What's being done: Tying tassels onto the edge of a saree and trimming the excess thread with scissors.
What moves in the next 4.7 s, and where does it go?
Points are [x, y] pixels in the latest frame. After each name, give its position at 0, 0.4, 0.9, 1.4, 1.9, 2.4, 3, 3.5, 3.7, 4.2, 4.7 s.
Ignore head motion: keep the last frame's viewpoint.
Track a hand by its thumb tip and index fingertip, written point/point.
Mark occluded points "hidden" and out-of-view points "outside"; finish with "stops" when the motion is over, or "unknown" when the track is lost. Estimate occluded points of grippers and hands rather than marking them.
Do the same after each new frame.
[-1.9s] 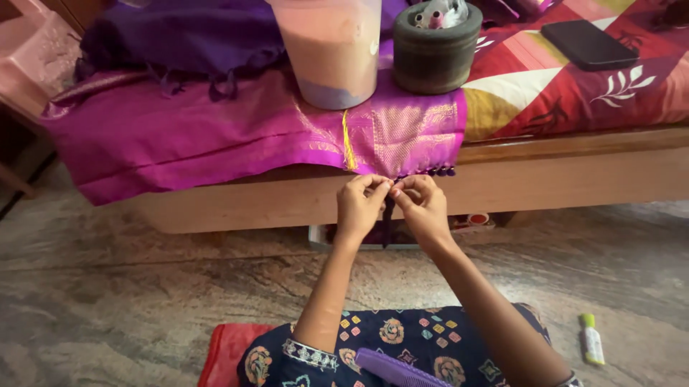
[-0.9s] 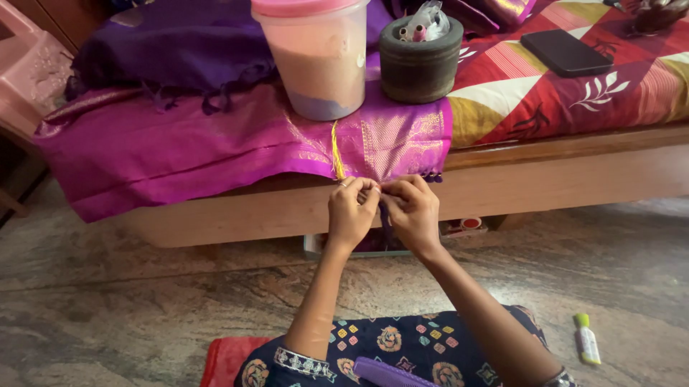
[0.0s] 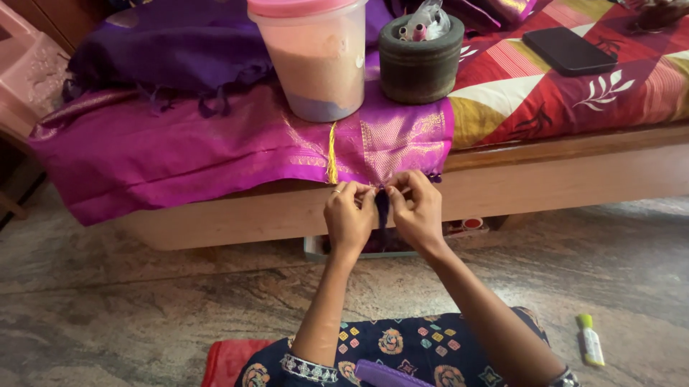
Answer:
dark purple thread bundle: [382, 217] [379, 221] [381, 226] [374, 222] [379, 201] [379, 210] [381, 223] [384, 223] [386, 213] [383, 224] [384, 221]
left hand: [372, 189]/[367, 191] [371, 182]/[379, 188] [388, 187]/[387, 190] [355, 195]/[367, 194] [389, 195]/[369, 198] [375, 194]/[368, 194] [381, 200]/[380, 198] [382, 201]/[383, 200] [384, 203]/[385, 201] [378, 192]/[381, 188] [378, 193]/[377, 191]
right hand: [391, 186]/[391, 186] [395, 176]/[394, 177] [392, 183]/[391, 185] [393, 201]/[392, 198] outside [422, 289]/[422, 291] [394, 206]/[397, 196] [392, 196]/[395, 193] [390, 187]/[393, 186] [395, 199]/[396, 194] [401, 192]/[406, 196]

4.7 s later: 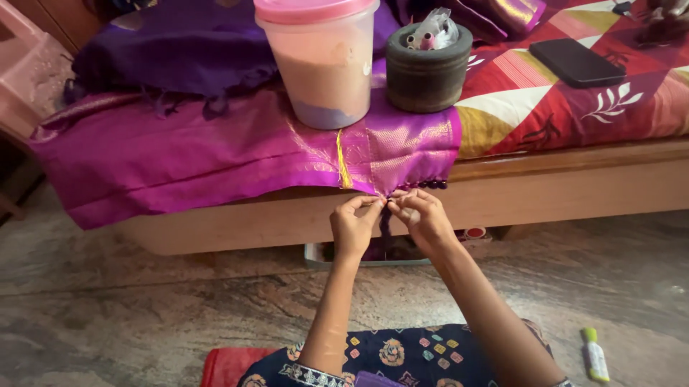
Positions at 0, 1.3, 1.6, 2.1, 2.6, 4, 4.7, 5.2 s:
dark purple thread bundle: [385, 228] [389, 231] [383, 228] [381, 232] [386, 209] [389, 230] [385, 222] [380, 210]
left hand: [380, 200]/[379, 197] [371, 195]/[366, 200] [371, 197]/[366, 201] [372, 197]/[366, 200] [378, 189]/[373, 191] [379, 188]/[377, 189] [367, 185]/[364, 188] [372, 189]/[368, 192]
right hand: [403, 200]/[407, 203] [392, 201]/[392, 201] [387, 201]/[390, 196] [392, 192]/[394, 193] [391, 193]/[389, 194] [391, 190]/[394, 187] [397, 185]/[397, 184] [398, 195]/[393, 190]

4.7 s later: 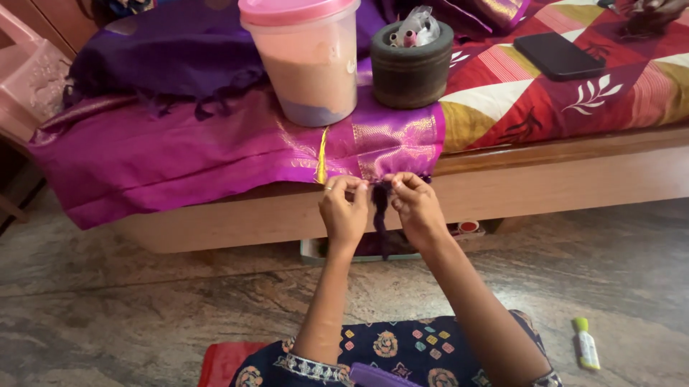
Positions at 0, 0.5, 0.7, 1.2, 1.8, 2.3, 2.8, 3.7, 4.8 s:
magenta saree with gold border: [241, 146] [242, 146] [242, 149] [243, 150] [246, 146] [249, 148] [250, 152] [260, 134] [260, 134]
dark purple thread bundle: [380, 219] [376, 207] [378, 226] [378, 226] [383, 227] [382, 221] [393, 225] [388, 215] [388, 215]
left hand: [362, 182]/[359, 186] [367, 187]/[363, 190] [369, 189]/[364, 192] [366, 190]/[363, 194] [365, 189]/[361, 192] [367, 178]/[388, 185] [367, 176]/[382, 193] [375, 195]/[364, 188] [365, 186]/[366, 185]
right hand: [392, 182]/[392, 181] [393, 192]/[388, 187] [390, 197]/[387, 194] [390, 197]/[390, 191] [391, 195]/[391, 193] [399, 178]/[397, 178] [398, 178]/[396, 179] [402, 297]/[399, 288] outside

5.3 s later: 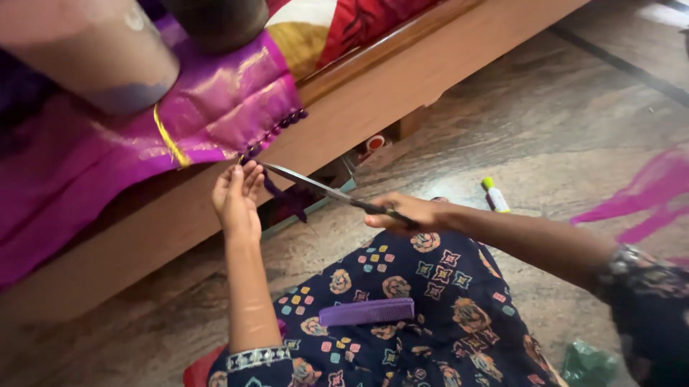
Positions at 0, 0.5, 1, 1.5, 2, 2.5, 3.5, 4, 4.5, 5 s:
large black-handled scissors: [350, 200] [335, 182] [330, 186] [330, 180] [330, 179] [340, 177] [330, 141] [320, 141] [323, 140] [326, 144]
left hand: [236, 169]/[239, 167] [240, 170]/[242, 169] [240, 168]/[242, 168] [242, 165]/[243, 165] [240, 168]/[242, 169] [247, 156]/[249, 154] [256, 172]/[267, 168] stops
right hand: [369, 224]/[383, 229] [365, 198]/[381, 202] [356, 197]/[378, 203] [354, 196]/[372, 197] [354, 199]/[365, 201] [369, 197]/[383, 198] [365, 166]/[378, 142] [353, 160]/[366, 132] [360, 161]/[369, 130] [365, 160]/[369, 140]

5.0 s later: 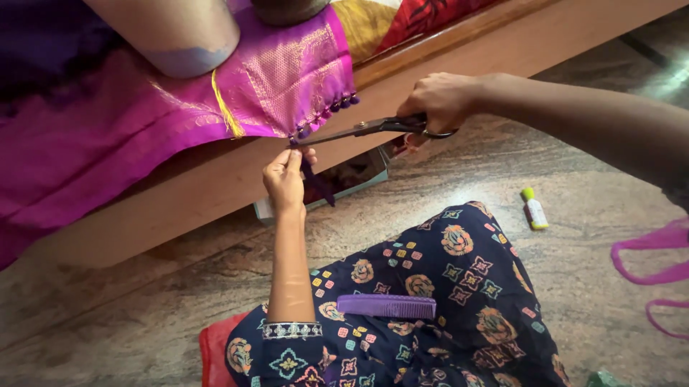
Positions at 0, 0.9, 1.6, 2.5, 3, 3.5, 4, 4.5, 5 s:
magenta saree with gold border: [134, 120] [134, 120] [134, 120] [134, 120] [103, 125] [79, 128] [73, 130] [84, 129] [86, 125]
dark purple thread bundle: [313, 178] [303, 182] [361, 214] [437, 213] [441, 225] hidden hidden hidden hidden
large black-handled scissors: [372, 127] [418, 320] hidden hidden hidden hidden hidden hidden hidden
left hand: [297, 149]/[308, 148] [288, 159]/[298, 155] [296, 188]/[303, 184] [318, 190]/[311, 200] [291, 132]/[289, 133] [284, 136]/[286, 134] [278, 132]/[279, 125] [265, 138]/[276, 136] [269, 139]/[279, 135]
right hand: [412, 149]/[419, 129] [460, 333]/[454, 310] [412, 231]/[414, 232] [462, 221]/[468, 218] [466, 255]/[462, 242] [314, 128]/[305, 129] [306, 142]/[306, 132] [299, 139]/[301, 124] [294, 132]/[295, 124]

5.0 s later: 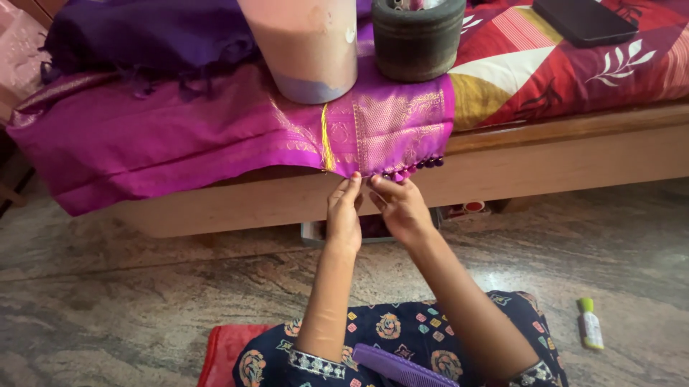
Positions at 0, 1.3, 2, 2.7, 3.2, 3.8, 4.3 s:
magenta saree with gold border: [237, 129] [244, 131] [255, 135] [255, 134] [250, 134] [244, 135] [242, 138]
left hand: [355, 175]/[364, 174] [385, 173]/[392, 169] [391, 172]/[402, 172] [413, 191]/[415, 194] [381, 167]/[391, 163] [373, 166]/[381, 159] [391, 175]/[398, 174]
right hand: [383, 178]/[385, 170] [443, 175]/[433, 171] [446, 166]/[442, 165] [421, 175]/[420, 176] [441, 179]/[438, 178] [464, 156]/[464, 156] [460, 154]/[461, 155]

